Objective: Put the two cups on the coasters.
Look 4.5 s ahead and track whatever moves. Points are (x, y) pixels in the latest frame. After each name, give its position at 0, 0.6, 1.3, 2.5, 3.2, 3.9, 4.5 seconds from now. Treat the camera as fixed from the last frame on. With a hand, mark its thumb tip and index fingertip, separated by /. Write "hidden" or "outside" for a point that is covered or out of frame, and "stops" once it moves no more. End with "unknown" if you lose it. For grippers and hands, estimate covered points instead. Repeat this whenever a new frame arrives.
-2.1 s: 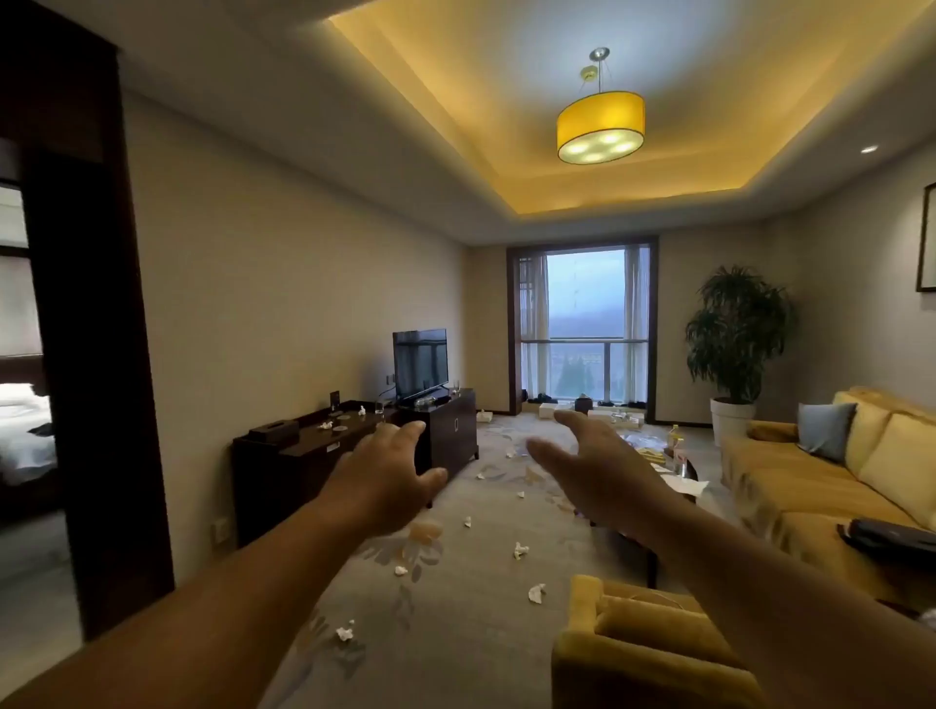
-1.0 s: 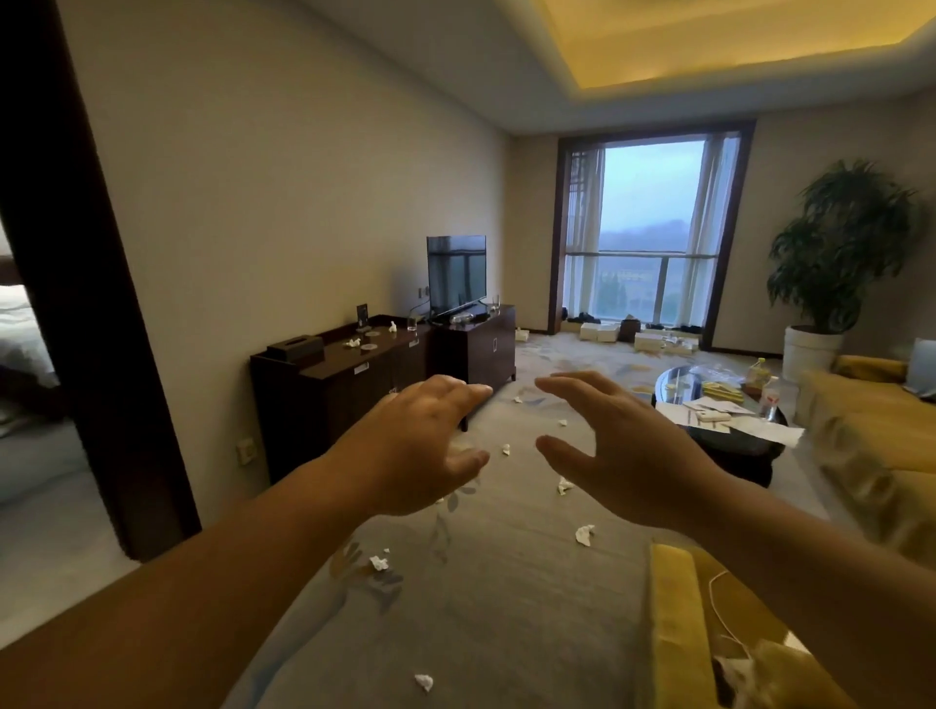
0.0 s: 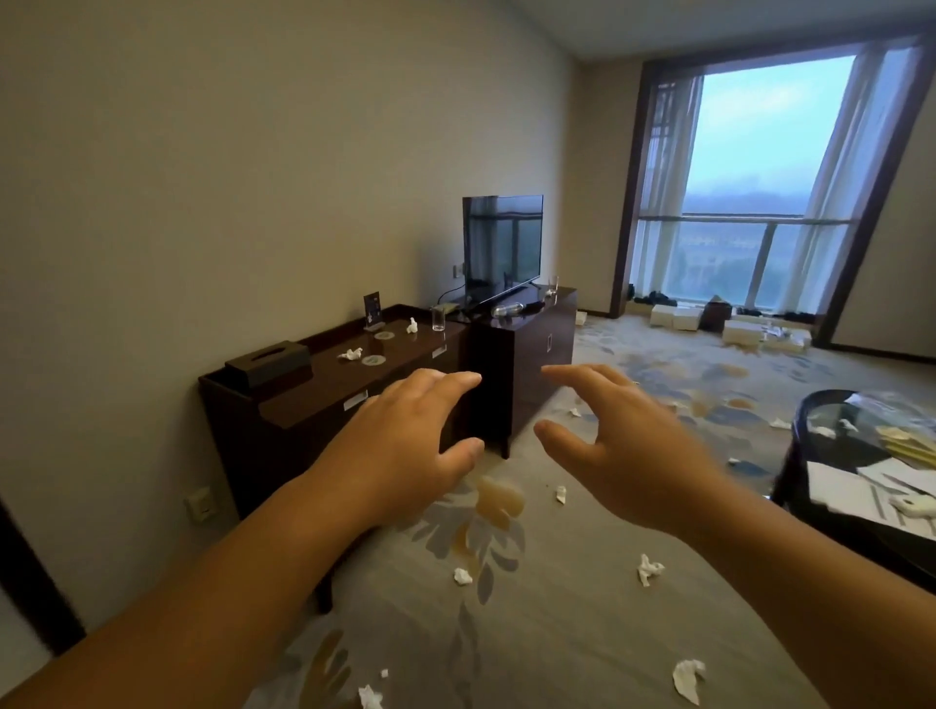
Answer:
clear drinking glass: (437, 319) (437, 319) (437, 319) (437, 319) (440, 317) (456, 300) (522, 272)
left hand: (489, 430)/(487, 355) (485, 283)/(484, 255) (472, 262)/(470, 247) (450, 303)/(441, 291) (448, 313)/(437, 300) (463, 296)/(456, 290) (529, 269)/(523, 263)
right hand: (529, 417)/(536, 349) (505, 274)/(511, 254) (481, 259)/(483, 248) (463, 285)/(462, 282) (465, 286)/(467, 283) (472, 282)/(474, 278) (540, 261)/(542, 259)

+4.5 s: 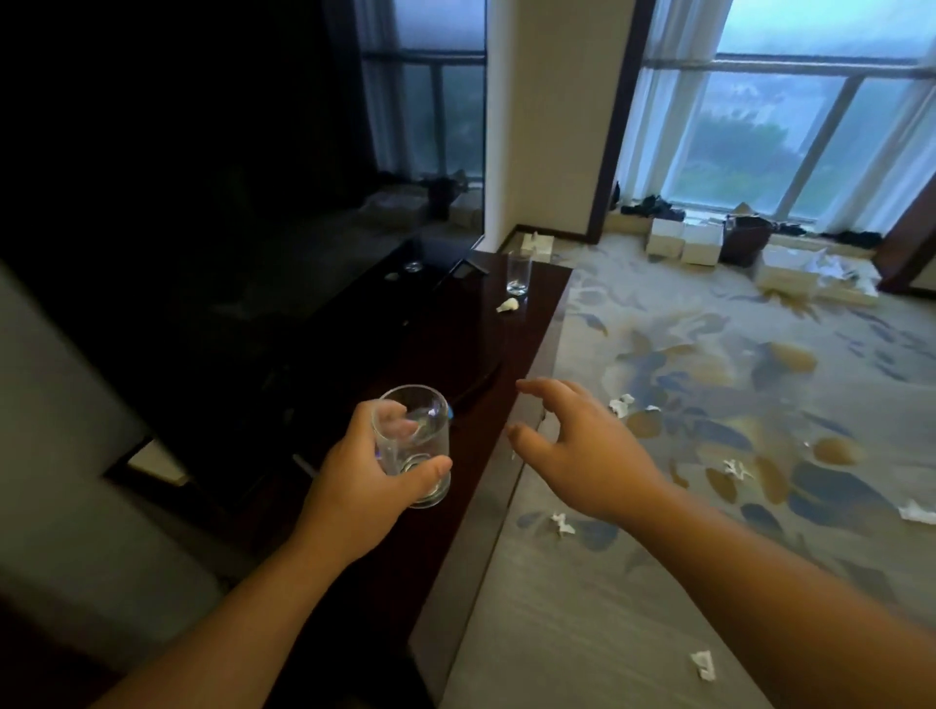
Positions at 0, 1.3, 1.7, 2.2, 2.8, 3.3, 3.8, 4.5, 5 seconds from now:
clear drinking glass: (414, 443) (499, 262) (497, 267) (480, 267) (349, 636) hidden hidden outside outside
clear drinking glass: (518, 273) (518, 273) (519, 273) (503, 253) (361, 436) outside outside outside outside
left hand: (446, 462)/(411, 406) (530, 249)/(508, 236) (529, 245)/(503, 242) (517, 239)/(485, 238) (447, 546)/(347, 604) unknown
right hand: (504, 420)/(514, 370) (537, 266)/(545, 254) (518, 275)/(513, 260) (508, 257)/(498, 239) (395, 472)/(342, 423) outside outside outside outside

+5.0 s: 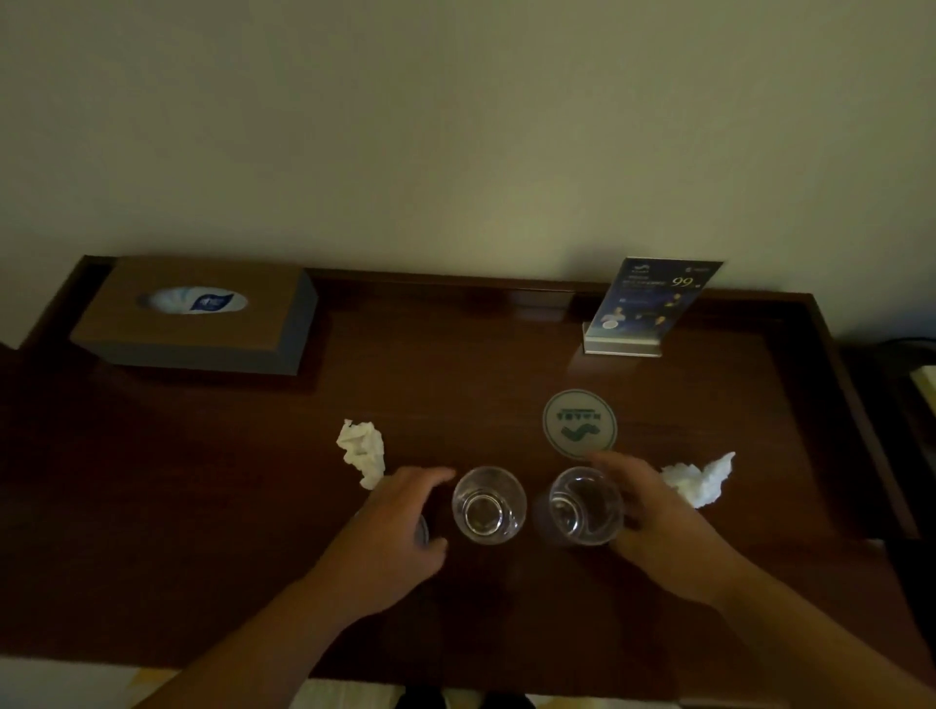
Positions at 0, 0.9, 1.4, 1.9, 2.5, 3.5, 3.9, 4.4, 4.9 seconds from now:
round printed coaster: (421, 532) (407, 427) (414, 329) (418, 332) (418, 323) stops
round printed coaster: (579, 424) (576, 434) (538, 361) (512, 344) (501, 331) stops
left hand: (456, 534)/(459, 460) (389, 411)/(390, 423) (410, 359)/(407, 348) (403, 352)/(411, 356) (402, 344)/(405, 346) (424, 344)/(399, 301) (423, 345)/(399, 305) (422, 345)/(397, 305) (453, 472)/(445, 439)
right hand: (599, 534)/(584, 455) (586, 423)/(596, 398) (553, 389)/(548, 373) (526, 359)/(522, 362) (513, 353)/(503, 357) (494, 357)/(513, 319) (493, 354)/(513, 316) (495, 354)/(514, 319) (605, 457)/(564, 408)

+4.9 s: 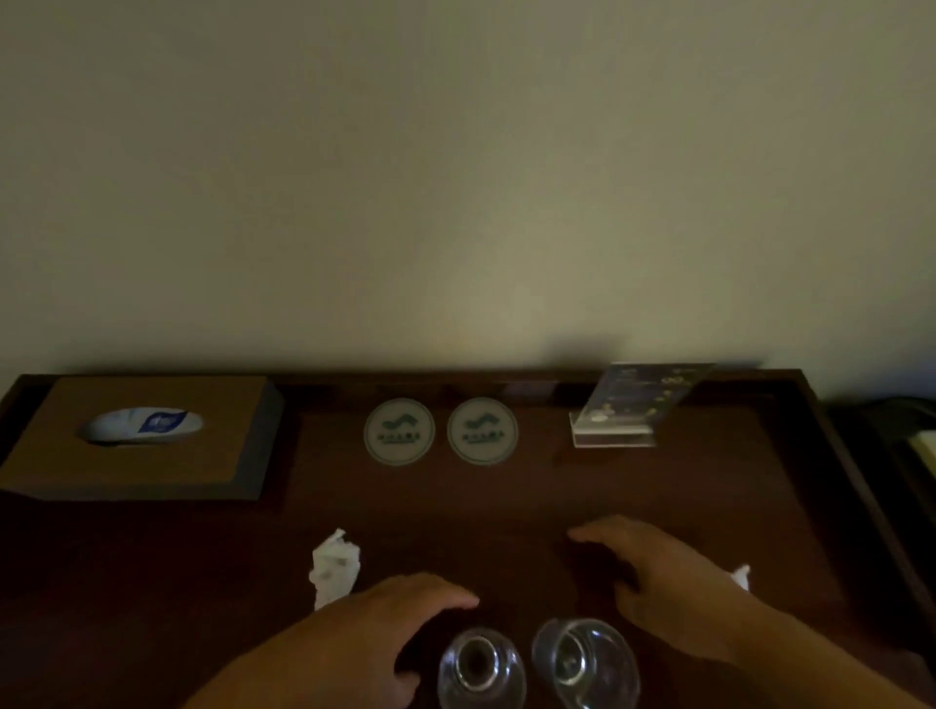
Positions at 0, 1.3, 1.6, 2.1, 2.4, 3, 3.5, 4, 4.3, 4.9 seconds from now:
clear drinking glass: (481, 671) (398, 497) (384, 412) (391, 403) stops
clear drinking glass: (585, 662) (530, 494) (503, 412) (489, 401) (493, 402) (494, 403) (494, 403) (494, 404) stops
left hand: (442, 656)/(433, 584) (417, 543)/(401, 458) (403, 437)/(378, 385) (408, 416)/(381, 371) (407, 423)/(383, 371) (406, 425)/(384, 373) (406, 426)/(384, 376) (405, 431)/(387, 374) (400, 436)/(379, 375) (384, 494)/(346, 421)
right hand: (613, 587)/(563, 533) (506, 551)/(514, 462) (476, 451)/(495, 388) (467, 431)/(481, 379) (470, 433)/(485, 374) (473, 433)/(486, 380) (473, 436)/(483, 382) (474, 437)/(485, 379) (475, 443)/(487, 378) (539, 476)/(563, 401)

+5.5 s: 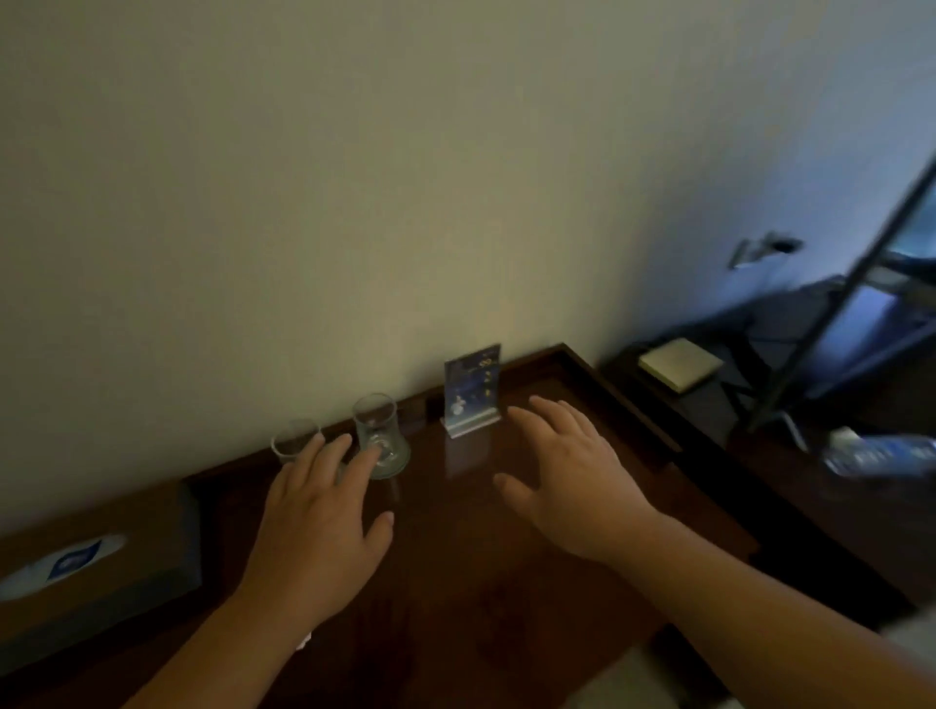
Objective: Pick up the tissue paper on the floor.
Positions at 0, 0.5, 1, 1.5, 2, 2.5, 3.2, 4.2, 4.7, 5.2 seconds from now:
crumpled white tissue: (304, 642) (304, 642) (304, 642) (329, 616) hidden hidden hidden outside hidden hidden
crumpled white tissue: (542, 494) (542, 494) (542, 494) (542, 494) (539, 501) hidden hidden outside outside outside
left hand: (396, 503)/(376, 435) (431, 672)/(427, 558) (305, 699)/(309, 613) (328, 599)/(334, 609) (370, 568)/(366, 585) outside unknown
right hand: (489, 471)/(507, 390) outside/(613, 597) outside/(548, 624) (486, 531)/(513, 481) (541, 506)/(543, 490) outside unknown

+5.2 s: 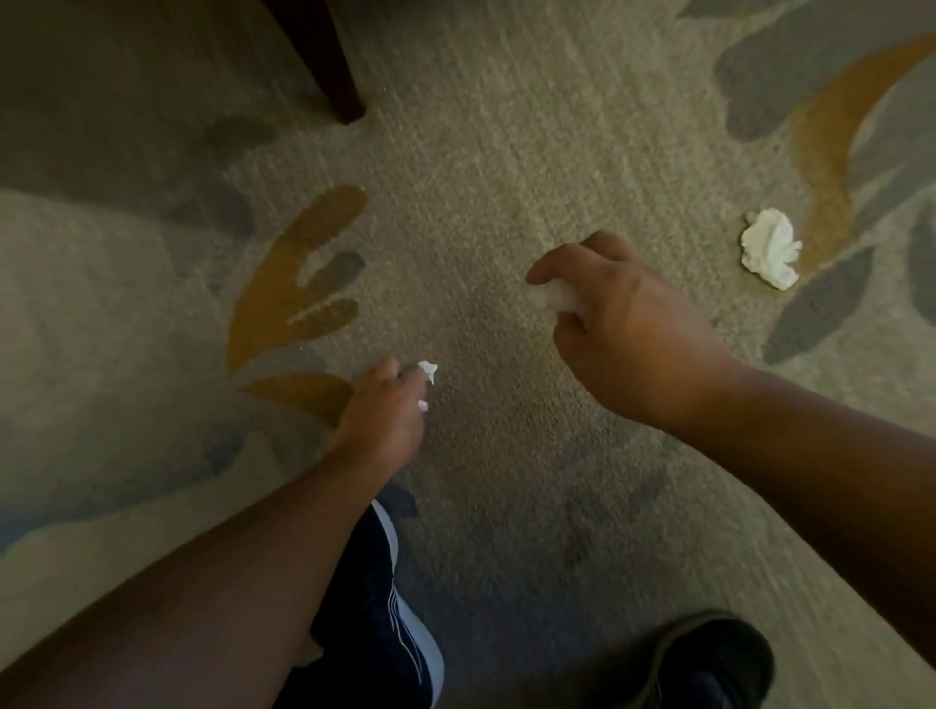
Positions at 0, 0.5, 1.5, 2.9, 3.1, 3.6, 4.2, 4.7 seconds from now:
crumpled white tissue: (554, 297) (633, 286) hidden hidden hidden hidden hidden hidden
crumpled white tissue: (423, 405) (449, 387) (536, 340) outside outside outside (180, 625) hidden
crumpled white tissue: (771, 247) (771, 247) (705, 255) outside (142, 677) (192, 685) (350, 502) hidden
left hand: (412, 400)/(413, 392) (442, 382)/(442, 378) (517, 342)/(530, 333) outside outside outside (197, 578)/(193, 580) unknown
right hand: (557, 306)/(525, 268) (628, 299)/(601, 245) (723, 255)/(704, 234) outside outside outside (288, 578)/(218, 517) unknown

